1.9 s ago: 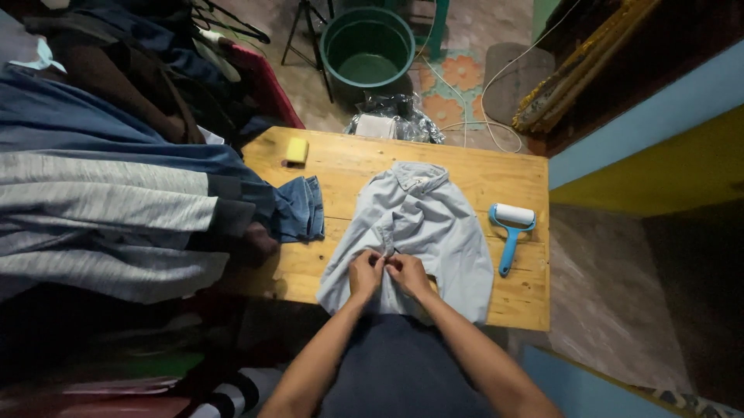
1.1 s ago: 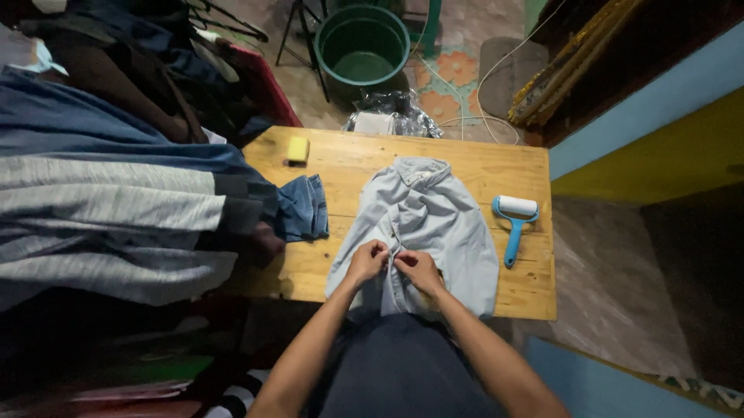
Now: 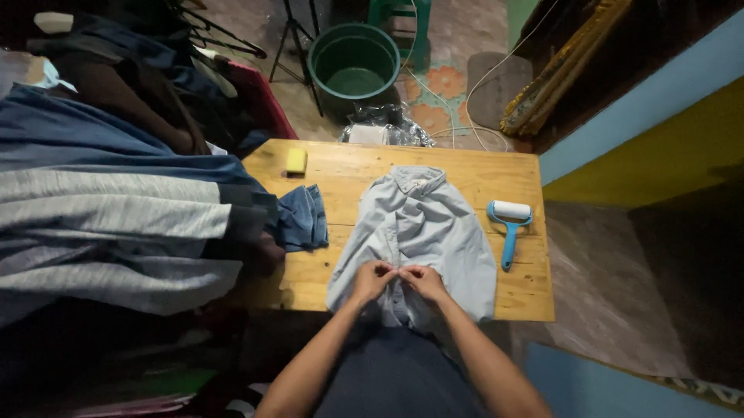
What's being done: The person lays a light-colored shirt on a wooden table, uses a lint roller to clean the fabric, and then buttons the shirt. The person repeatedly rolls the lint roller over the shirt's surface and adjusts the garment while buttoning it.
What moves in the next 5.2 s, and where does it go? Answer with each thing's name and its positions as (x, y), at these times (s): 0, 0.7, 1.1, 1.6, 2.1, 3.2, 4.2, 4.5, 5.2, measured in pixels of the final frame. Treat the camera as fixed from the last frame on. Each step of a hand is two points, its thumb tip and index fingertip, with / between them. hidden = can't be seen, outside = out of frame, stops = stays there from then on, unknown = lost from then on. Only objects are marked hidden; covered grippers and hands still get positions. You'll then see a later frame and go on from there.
light gray button-up shirt: (414, 244) (415, 247) (412, 248) (417, 251) (413, 249) (414, 250) (413, 257) (410, 249) (398, 257)
left hand: (397, 272)/(393, 269) (405, 273)/(401, 272) (404, 292)/(397, 285) (401, 288)/(395, 284) (404, 295)/(399, 285) (408, 298)/(387, 289) (315, 283)/(306, 274) (388, 249)/(373, 228) (292, 236)/(291, 235)
right hand: (400, 273)/(400, 270) (403, 275)/(405, 271) (402, 275)/(408, 271) (403, 295)/(404, 287) (406, 297)/(405, 297) (407, 297)/(407, 301) (500, 277)/(506, 275) (431, 247)/(451, 224) (513, 259)/(518, 262)

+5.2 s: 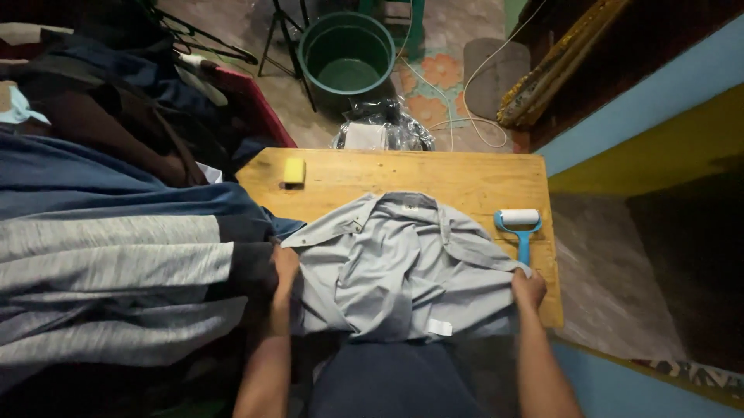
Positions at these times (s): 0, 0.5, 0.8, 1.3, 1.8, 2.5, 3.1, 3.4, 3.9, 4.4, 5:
light gray button-up shirt: (402, 269) (407, 265) (407, 266) (417, 274) (419, 241) (415, 250) (414, 252) (418, 246) (417, 250) (419, 236) (419, 235)
blue lint roller: (522, 232) (532, 210) (534, 191) stops
left hand: (292, 249)/(290, 249) (353, 244)/(331, 215) (349, 238)/(330, 212) (341, 235)/(337, 225) (373, 212)/(366, 189) (303, 264)/(296, 258) (307, 293)/(291, 274) (341, 206)/(333, 193) (340, 182)/(340, 177) (375, 190)/(377, 179) (382, 179)/(364, 160)
right hand: (520, 268)/(524, 270) (521, 230)/(524, 219) (524, 206)/(531, 200) (508, 229)/(509, 220) (471, 208)/(475, 202) (512, 274)/(518, 276) (502, 308)/(528, 306) (489, 222)/(498, 205) (493, 181)/(492, 171) (452, 200)/(463, 184) (469, 184)/(480, 165)

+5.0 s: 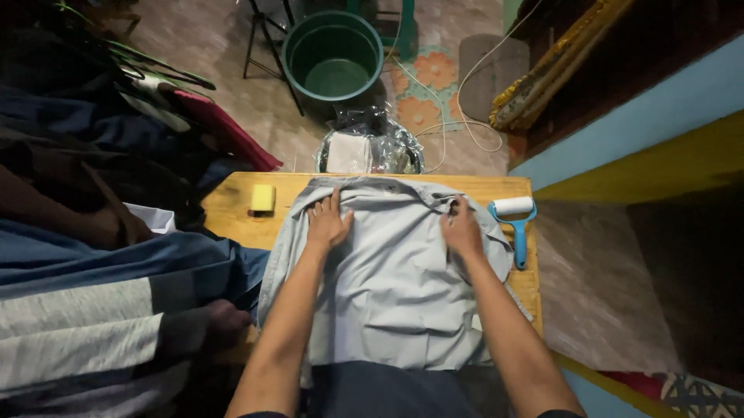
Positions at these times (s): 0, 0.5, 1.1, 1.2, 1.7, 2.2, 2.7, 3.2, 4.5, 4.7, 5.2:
blue lint roller: (516, 222) (524, 220) (437, 246) (436, 238) (431, 246) (428, 226) (416, 213) (397, 218) (372, 228) (362, 215) (355, 226)
left hand: (352, 212)/(335, 190) (440, 298)/(441, 265) (419, 282)/(416, 275) (403, 257)/(405, 242) (395, 215)/(393, 197) (390, 232)/(390, 196) (388, 234)/(385, 200) (343, 217)/(340, 200) (339, 227)/(343, 207) (337, 238)/(335, 199) (335, 243)/(335, 192)
right hand: (445, 217)/(457, 196) (523, 235)/(531, 233) (438, 261)/(447, 258) (436, 251)/(446, 247) (432, 263)/(442, 259) (429, 241)/(439, 238) (414, 228)/(427, 221) (396, 231)/(407, 228) (371, 240)/(383, 236) (359, 227)/(371, 224) (354, 236)/(366, 230)

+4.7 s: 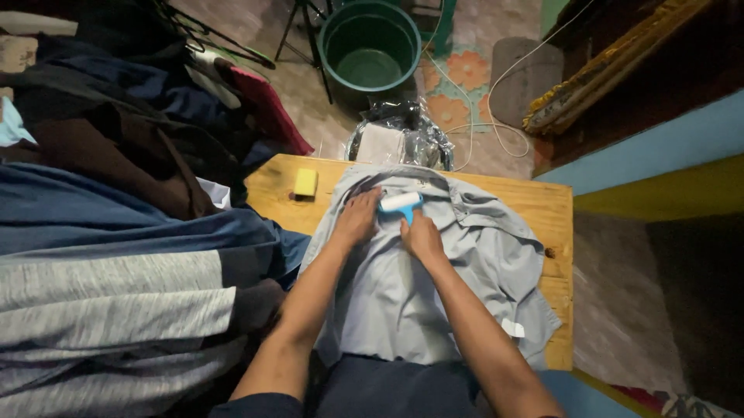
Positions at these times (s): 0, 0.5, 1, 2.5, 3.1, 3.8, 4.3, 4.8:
blue lint roller: (403, 209) (396, 219) (392, 233) (402, 251) (436, 259) (450, 253) (450, 236) (455, 235)
left hand: (375, 230)/(377, 191) (375, 235)/(379, 185) (351, 223)/(323, 203) (369, 242)/(376, 218) (411, 274)/(397, 225) stops
right hand: (402, 221)/(413, 219) (396, 230)/(407, 225) (392, 244)/(404, 241) (405, 265)/(415, 260) (436, 278)/(447, 270) (450, 267)/(461, 260) (449, 251)/(457, 247) (452, 250)/(462, 249)

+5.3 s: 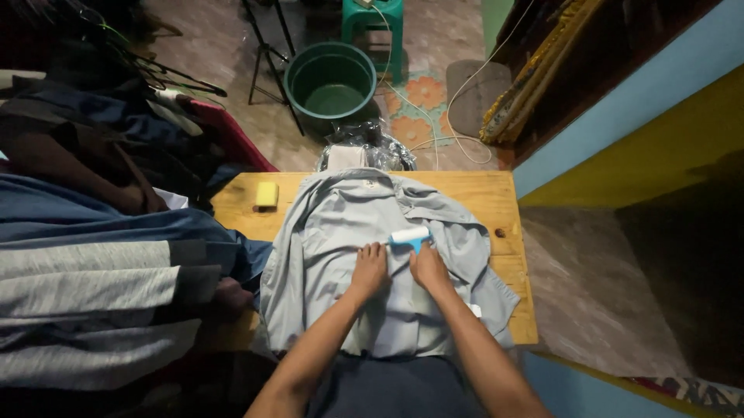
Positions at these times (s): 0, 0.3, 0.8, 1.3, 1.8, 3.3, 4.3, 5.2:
blue lint roller: (412, 240) (412, 228) (405, 232) (405, 254) (391, 243) (364, 256) (330, 268) (375, 258)
left hand: (389, 280)/(382, 246) (391, 287)/(382, 244) (390, 285)/(380, 243) (374, 280)/(362, 239) (368, 285)/(354, 244) (343, 278)/(318, 254) (326, 295)/(298, 259) (334, 275)/(326, 249)
right hand: (413, 251)/(424, 248) (413, 241)/(424, 238) (406, 245)/(415, 241) (405, 265)/(416, 263) (391, 259)/(401, 254) (364, 270)/(375, 266) (332, 281)/(343, 274) (374, 272)/(386, 269)

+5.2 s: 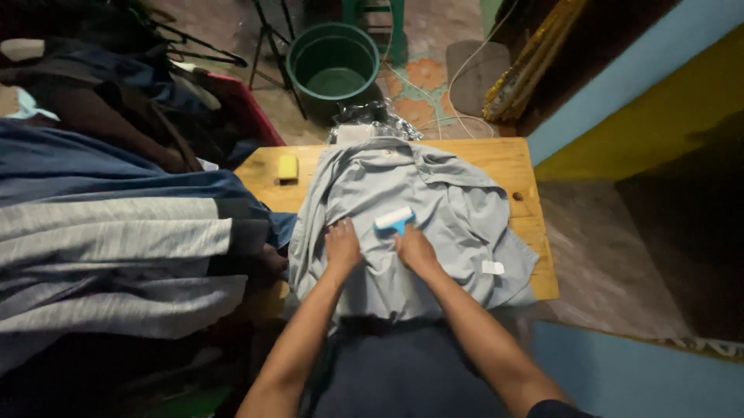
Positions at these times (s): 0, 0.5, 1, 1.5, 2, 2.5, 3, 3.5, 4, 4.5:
blue lint roller: (396, 223) (431, 235) (447, 241) (442, 244) (377, 248) (356, 253) (357, 270) (411, 239) (445, 233) (452, 230)
left hand: (356, 243)/(347, 218) (404, 253)/(399, 227) (413, 264)/(407, 225) (412, 275)/(402, 232) (374, 282)/(341, 244) (356, 296)/(325, 257) (343, 304)/(322, 259) (386, 264)/(385, 237) (408, 253)/(413, 236) (410, 253)/(416, 238)
right hand: (397, 236)/(407, 234) (432, 246)/(442, 246) (449, 253)/(458, 252) (442, 252)/(453, 249) (382, 259)/(391, 252) (363, 265)/(370, 261) (366, 285)/(372, 276) (414, 251)/(423, 246) (445, 245)/(455, 242) (452, 244)/(465, 239)

